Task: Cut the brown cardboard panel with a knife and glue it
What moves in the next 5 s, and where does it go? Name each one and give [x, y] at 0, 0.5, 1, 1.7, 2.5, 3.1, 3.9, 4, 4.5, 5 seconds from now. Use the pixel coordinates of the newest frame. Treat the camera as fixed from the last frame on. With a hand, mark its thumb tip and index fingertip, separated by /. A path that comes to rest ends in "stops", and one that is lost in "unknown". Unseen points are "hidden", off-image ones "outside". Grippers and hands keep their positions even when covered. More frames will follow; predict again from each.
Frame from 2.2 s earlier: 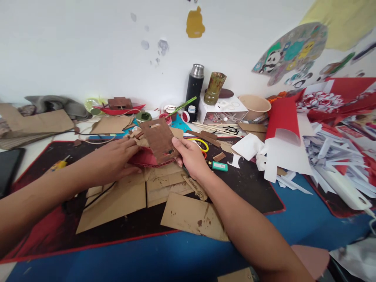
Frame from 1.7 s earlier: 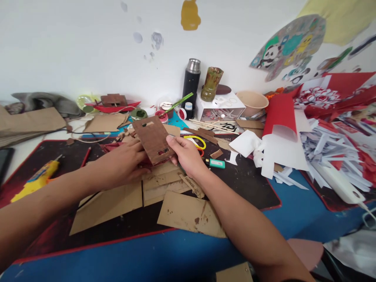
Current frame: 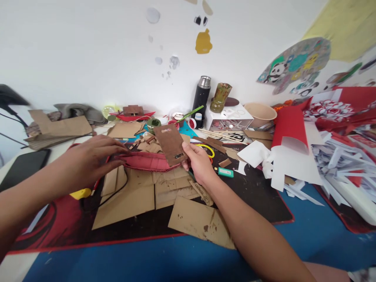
brown cardboard panel with two slots: [171, 144] [170, 146] [168, 145] [171, 145] [168, 145] [168, 145] [169, 144] [169, 144] [162, 146] [151, 141]
left hand: [124, 158]/[129, 155] [135, 164]/[139, 155] unknown
right hand: [181, 140]/[183, 155] [180, 141]/[182, 155] [178, 142]/[182, 156] [181, 140]/[183, 154] [178, 142]/[181, 156] [179, 141]/[181, 155] [180, 141]/[181, 155] [179, 142]/[180, 155] [175, 144]/[175, 156] [171, 149]/[169, 158]

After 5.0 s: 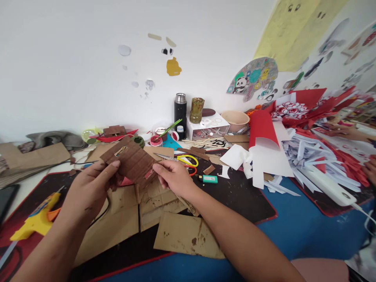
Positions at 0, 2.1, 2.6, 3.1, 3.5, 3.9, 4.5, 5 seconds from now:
brown cardboard panel with two slots: [130, 159] [90, 193] [84, 198] outside [35, 150] [76, 152] stops
yellow hot glue gun: [37, 219] [37, 219] [69, 194] [96, 172] [145, 161] [150, 167] [145, 170] [146, 169]
left hand: [122, 161]/[121, 177] [82, 207]/[89, 212] [70, 220]/[79, 225] outside [41, 152]/[37, 164] [78, 154]/[73, 162] [75, 154]/[73, 162] [74, 156]/[73, 162]

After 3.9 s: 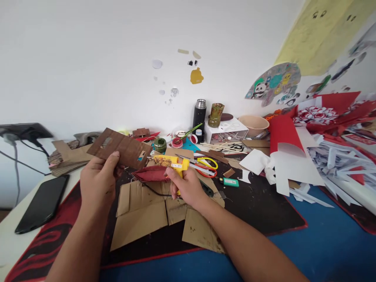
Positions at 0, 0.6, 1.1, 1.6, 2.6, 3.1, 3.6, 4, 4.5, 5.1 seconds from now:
yellow hot glue gun: [175, 166] [171, 168] [172, 167] [171, 169] stops
right hand: [165, 167]/[168, 179] [161, 173]/[169, 189] [161, 172]/[171, 189] [160, 173]/[171, 193] [158, 175]/[169, 191] [158, 177]/[169, 194] [160, 174]/[168, 190] [157, 176]/[161, 186] [159, 174]/[165, 187] [159, 174]/[169, 190]

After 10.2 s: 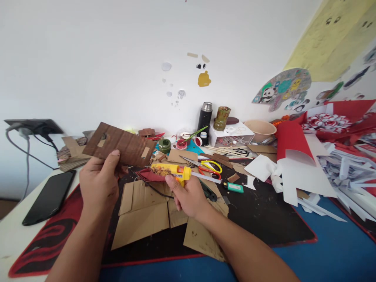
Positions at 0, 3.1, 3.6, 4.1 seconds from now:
yellow hot glue gun: [175, 172] hidden [176, 172] [182, 166]

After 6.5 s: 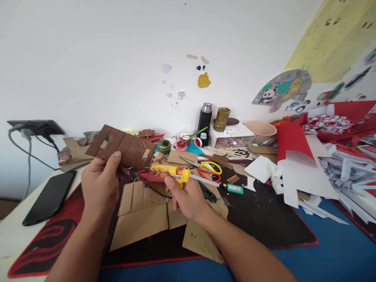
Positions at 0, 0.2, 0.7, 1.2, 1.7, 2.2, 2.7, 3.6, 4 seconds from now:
yellow hot glue gun: [174, 174] [174, 173] [177, 171] [174, 173] [177, 172] [178, 171] [179, 170] stops
right hand: [165, 177]/[169, 192] [165, 177]/[170, 192] [168, 174]/[172, 192] [165, 176]/[171, 193] [166, 173]/[173, 192] [167, 172]/[174, 193] [169, 171]/[175, 193] [170, 169]/[176, 190] [171, 169]/[176, 189]

